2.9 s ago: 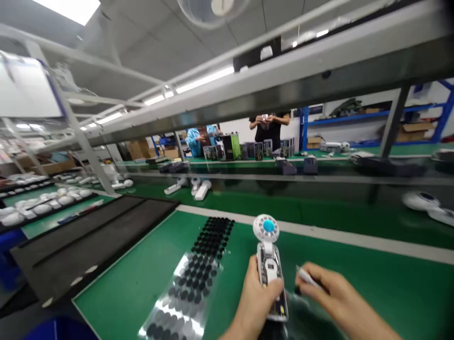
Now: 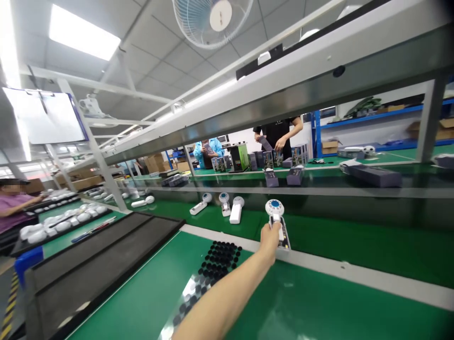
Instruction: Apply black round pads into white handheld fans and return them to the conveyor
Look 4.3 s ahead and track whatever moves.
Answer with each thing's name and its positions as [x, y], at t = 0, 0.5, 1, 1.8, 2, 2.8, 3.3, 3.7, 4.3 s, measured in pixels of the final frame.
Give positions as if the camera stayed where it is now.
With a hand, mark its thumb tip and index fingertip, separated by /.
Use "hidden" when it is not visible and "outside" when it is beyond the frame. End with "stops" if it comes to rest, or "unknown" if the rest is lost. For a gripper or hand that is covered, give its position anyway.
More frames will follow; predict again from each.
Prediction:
white handheld fan: [277, 225] outside stops
white handheld fan: [236, 210] [247, 236] [282, 316] outside outside [284, 319] [287, 334] outside outside

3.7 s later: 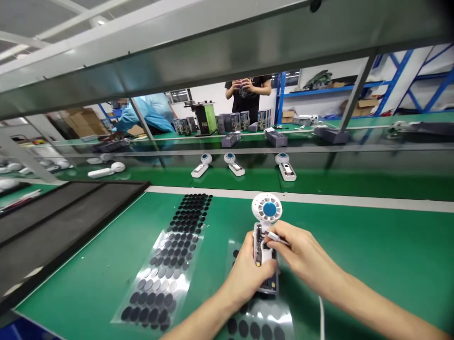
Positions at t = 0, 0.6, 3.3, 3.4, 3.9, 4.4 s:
white handheld fan: [265, 241] [263, 242] [334, 164] stops
white handheld fan: [201, 166] [201, 166] [225, 167] [214, 169] [139, 211] [146, 214]
white handheld fan: [234, 165] [234, 165] [239, 170] [229, 173] [163, 205] [283, 256]
black round pad: [266, 244] [269, 246] [317, 163] [317, 163] [317, 163] hidden
left hand: [273, 265]/[268, 240] [274, 265]/[269, 243] [238, 182]/[228, 178] [225, 187]/[216, 183] [160, 221]/[156, 217] [283, 279]/[274, 255]

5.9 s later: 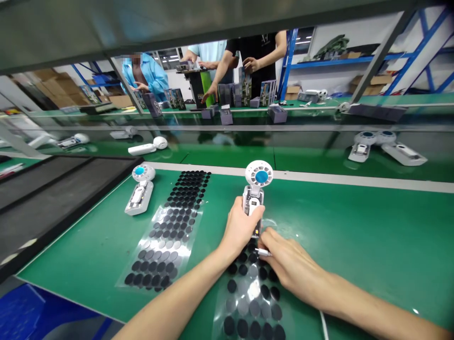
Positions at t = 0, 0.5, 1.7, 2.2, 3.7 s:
white handheld fan: [255, 196] [255, 196] [266, 208] stops
white charging cable: [323, 319] [326, 292] [312, 278] [307, 278] [321, 267]
black round pad: hidden [273, 236] [267, 210] [265, 211] [262, 212]
left hand: [261, 206]/[253, 205] [260, 212]/[254, 205] [273, 226]/[267, 212] [269, 215]/[265, 212] [279, 229]/[267, 215]
right hand: [267, 251]/[263, 258] [275, 231]/[274, 237] [271, 210]/[273, 220] [277, 212]/[263, 215] [272, 215]/[279, 226]

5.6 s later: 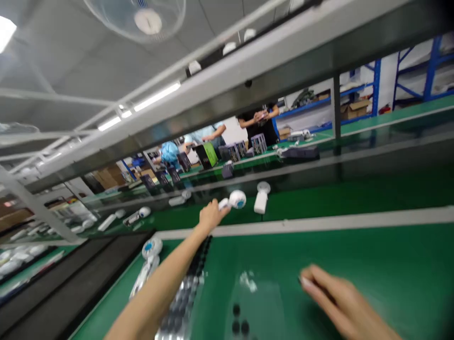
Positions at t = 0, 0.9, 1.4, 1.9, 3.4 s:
white handheld fan: [228, 202] [227, 286] [228, 278] [228, 271] [236, 282]
white charging cable: [306, 281] outside outside outside outside
left hand: [229, 208]/[219, 207] [244, 263]/[243, 268] unknown
right hand: [305, 278]/[307, 298] outside outside/[264, 336] [262, 331]/outside [257, 288]/[234, 286]

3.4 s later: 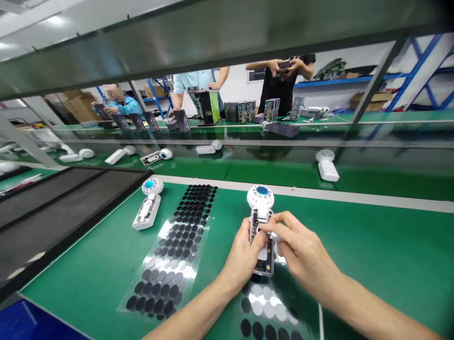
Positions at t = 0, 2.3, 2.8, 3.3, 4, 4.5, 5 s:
white handheld fan: [261, 230] [293, 161] stops
white handheld fan: [209, 148] [259, 175] [284, 213] [251, 233] [253, 234] [260, 238] [259, 239]
white charging cable: [321, 316] hidden [325, 336] outside outside [317, 330] [310, 317]
black round pad: hidden hidden hidden hidden [272, 280] [264, 239] [261, 241]
left hand: [268, 229]/[266, 224] [244, 180]/[248, 181] [274, 244]/[260, 207] [264, 232]/[252, 226] [266, 244]/[254, 226] [271, 262]/[264, 231] [269, 265]/[266, 235]

